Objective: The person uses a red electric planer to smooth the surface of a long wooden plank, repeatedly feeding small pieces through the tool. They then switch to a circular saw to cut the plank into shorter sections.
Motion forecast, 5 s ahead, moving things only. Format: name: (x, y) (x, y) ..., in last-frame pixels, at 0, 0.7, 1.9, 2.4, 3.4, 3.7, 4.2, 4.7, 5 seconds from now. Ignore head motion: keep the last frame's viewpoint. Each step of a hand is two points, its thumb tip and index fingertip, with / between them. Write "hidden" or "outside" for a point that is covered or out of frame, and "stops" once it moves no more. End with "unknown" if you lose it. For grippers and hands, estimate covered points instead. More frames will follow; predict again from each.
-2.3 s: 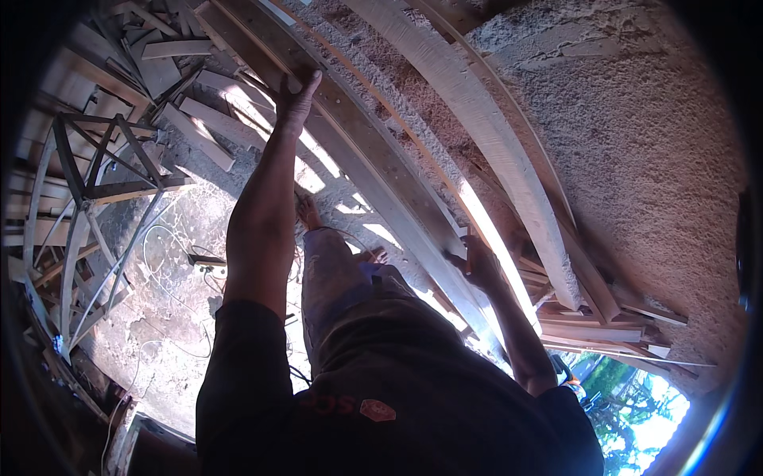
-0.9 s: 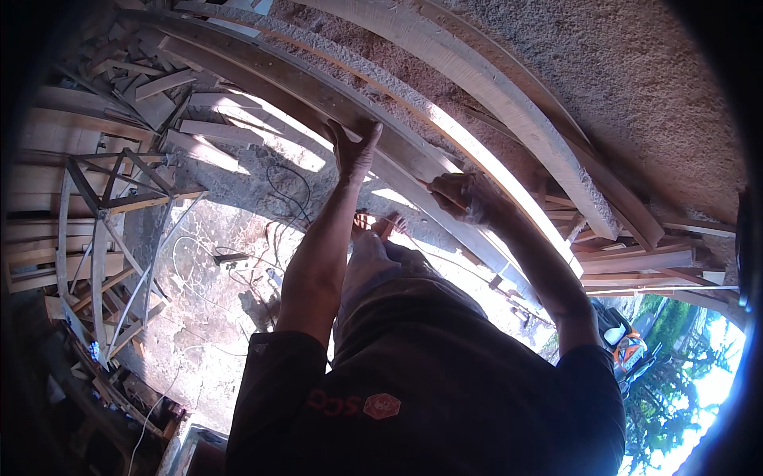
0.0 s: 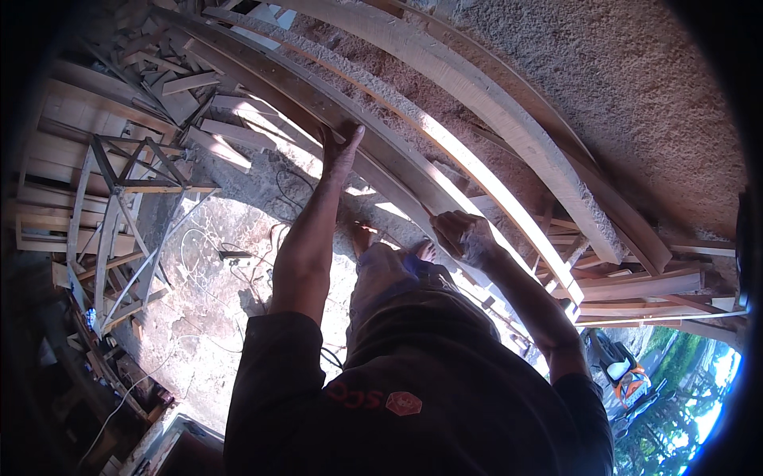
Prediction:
wide wooden plank: (292, 109) (292, 109) (292, 109) (292, 109) (292, 109) (292, 109) (320, 113) (344, 120) (342, 127)
long narrow wooden strip: (370, 145) (371, 149) (433, 118) (510, 178) (452, 126) stops
orange pencil: (428, 212) (499, 296) hidden (605, 239) (561, 162) (555, 170) (564, 169) stops
left hand: (363, 130)/(328, 119) (362, 128)/(333, 116) (459, 131)/(456, 139) (418, 135)/(405, 133) (420, 186)/(404, 156) (432, 189)/(415, 158) (436, 191)/(390, 184) (446, 218)/(410, 210) (437, 226)/(425, 222)
right hand: (439, 231)/(438, 225) (504, 306)/(510, 303) (553, 273)/(563, 255) (577, 275)/(583, 251) (561, 172)/(561, 174) (554, 173)/(557, 162) (558, 311)/(568, 296) (553, 334)/(560, 317) (554, 329)/(554, 311)

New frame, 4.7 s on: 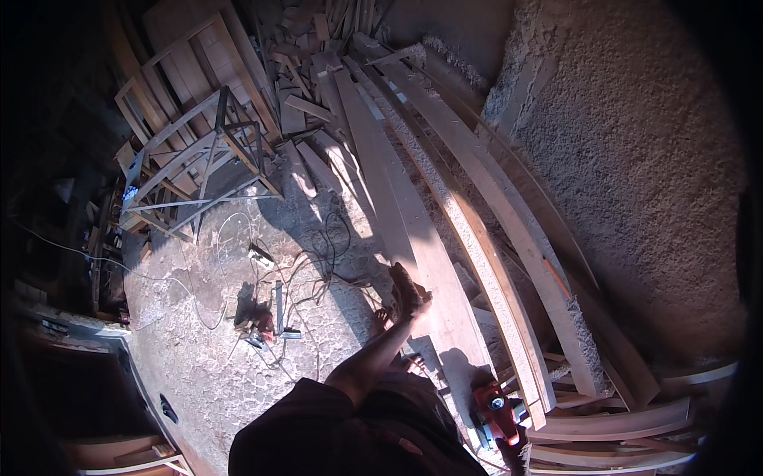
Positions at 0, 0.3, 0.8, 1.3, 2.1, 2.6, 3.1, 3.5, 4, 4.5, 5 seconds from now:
red electric planer: (496, 413) (494, 409) (447, 322) (417, 313) (434, 293) (444, 314) (438, 278) (386, 216) (390, 239) (402, 239) (380, 194)
wide wooden plank: (381, 184) (377, 189) (368, 168) (354, 82) (279, 111) (347, 173) (365, 173) (354, 157) stops
left hand: (427, 290)/(398, 266) (415, 291)/(409, 290) (379, 233)/(397, 229) (314, 106)/(340, 89) (249, 142)/(266, 120) (349, 225)/(360, 226) (386, 258)/(379, 259) (428, 354)/(431, 352) (378, 294)/(393, 295) (372, 295)/(377, 302) (343, 285)/(350, 292)
right hand: (496, 440)/(511, 426) (496, 429)/(503, 412) (453, 322)/(454, 302) (428, 294)/(425, 289) (417, 289)/(423, 290) (448, 300)/(448, 296) (452, 284)/(452, 273) (396, 216)/(398, 230) (397, 236)/(402, 256) (409, 234)/(413, 252) (385, 188)/(389, 205)

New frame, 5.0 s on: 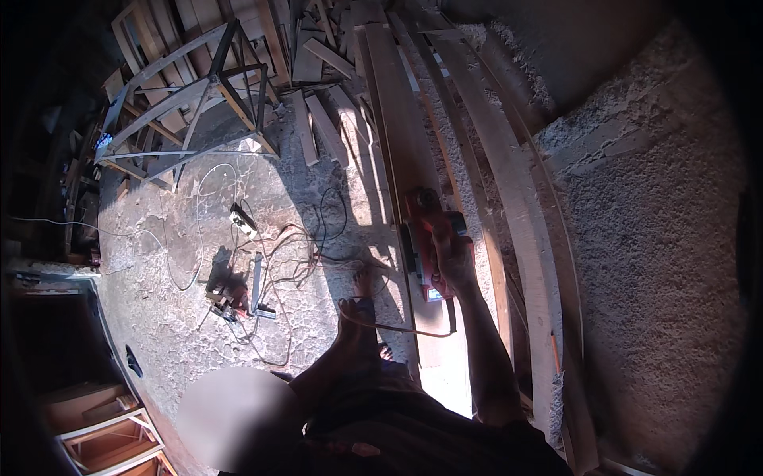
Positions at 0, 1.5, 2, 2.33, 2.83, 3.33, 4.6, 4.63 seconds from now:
red electric planer: (432, 242) (414, 247) (415, 195) (423, 180) (436, 285) (408, 137) (385, 65) (387, 61)
left hand: (347, 298)/(350, 299) (349, 285)/(346, 276) (350, 299)/(350, 295) (338, 271)/(340, 264) (368, 316)/(371, 309) (328, 248)/(329, 245) (426, 311)/(403, 279) (426, 311)/(403, 279)
right hand: (437, 229)/(432, 243) (428, 230)/(424, 253) (423, 167)/(421, 190) (433, 151)/(430, 174) (441, 296)/(440, 298) (407, 99)/(407, 129) (385, 37)/(387, 54) (384, 35)/(385, 52)

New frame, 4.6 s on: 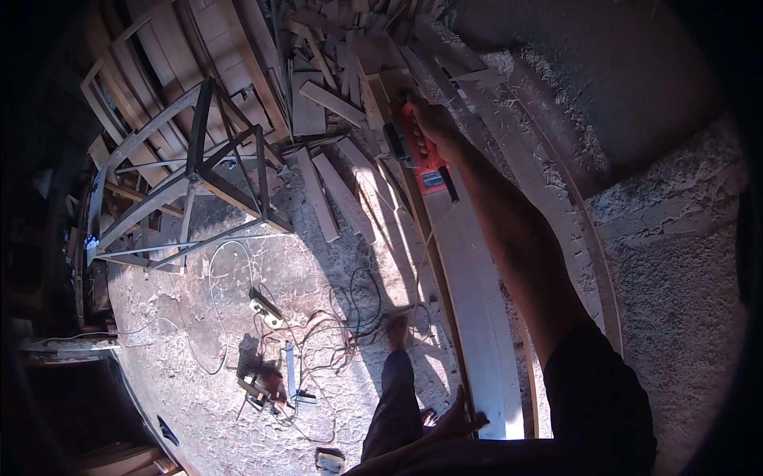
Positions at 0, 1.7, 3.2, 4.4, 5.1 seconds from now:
red electric planer: (418, 140) (420, 138) (415, 119) (409, 149) (458, 217)
wide wooden plank: (457, 244) (451, 218) (441, 207) (425, 205) (424, 183)
left hand: (485, 417)/(457, 383) (474, 396)/(443, 360) (488, 356)/(447, 325) (485, 364)/(448, 332) (438, 359)/(424, 348)
right hand: (409, 101)/(414, 127) (406, 90)/(406, 115) (410, 79)/(417, 102) (410, 106)/(415, 132) (482, 241)/(469, 255)

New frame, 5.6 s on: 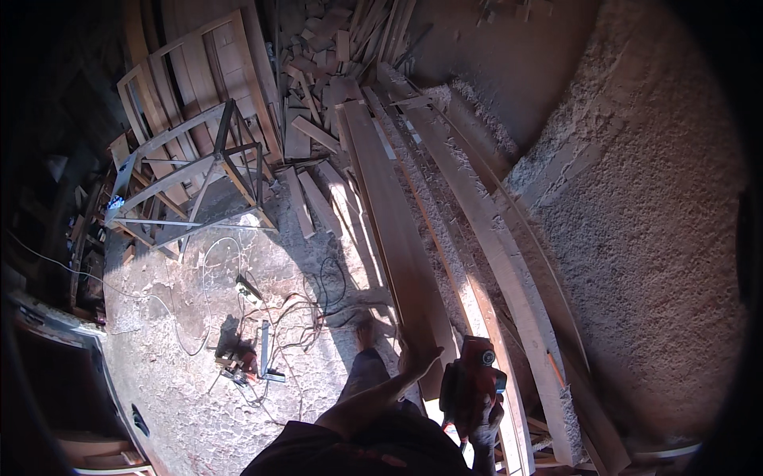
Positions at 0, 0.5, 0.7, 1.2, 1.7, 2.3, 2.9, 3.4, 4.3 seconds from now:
red electric planer: (472, 383) (476, 401) (466, 404) (458, 407) (460, 409) (476, 407) (437, 342) (422, 337) (363, 163)
wide wooden plank: (398, 238) (361, 225) (305, 177) (320, 175) (409, 155) (411, 223) (395, 220) stops
left hand: (442, 347)/(400, 323) (341, 258)/(387, 257) (310, 211)/(343, 194) (334, 210)/(363, 198) (370, 193)/(398, 170) (396, 258)/(419, 256) (401, 351)/(399, 346) (420, 423)/(416, 415) (375, 323)/(372, 327)
right hand: (484, 395)/(486, 386) (484, 411)/(472, 409) (472, 416)/(462, 410) (464, 418)/(455, 415) (474, 413)/(469, 397) (493, 408)/(483, 402) (448, 346)/(445, 345) (425, 334)/(425, 346) (360, 136)/(365, 153)

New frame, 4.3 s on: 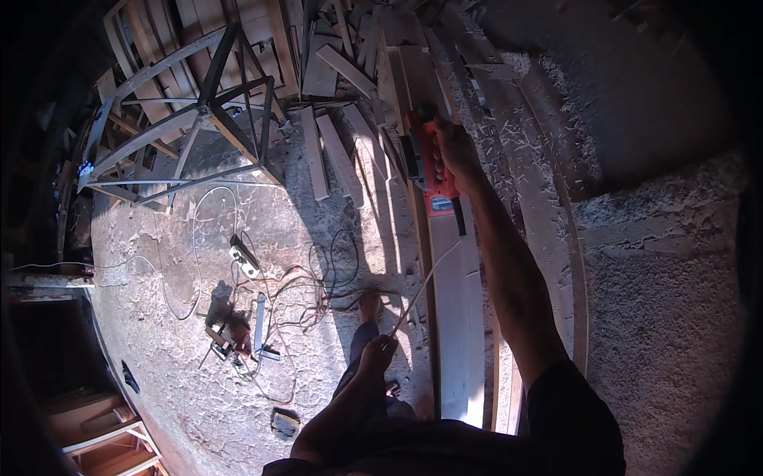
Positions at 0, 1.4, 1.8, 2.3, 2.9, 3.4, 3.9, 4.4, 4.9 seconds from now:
red electric planer: (430, 158) (439, 194) (429, 102) (474, 366) (471, 339) (447, 161) (441, 129) (456, 392) (455, 322)
left hand: (394, 343)/(389, 344) (378, 335)/(376, 333) (385, 300)/(380, 298) (375, 358)/(373, 351) (400, 359)/(387, 345) (453, 292)/(428, 258) (456, 287)/(421, 260) (389, 346)/(402, 357) (388, 328)/(405, 333)
right hand: (436, 116)/(436, 142) (446, 161)/(437, 174) (427, 62)/(426, 85) (472, 384)/(474, 369) (469, 342)/(472, 325) (447, 124)/(435, 138) (448, 89)/(444, 114) (463, 412)/(460, 407) (469, 321)/(457, 332)

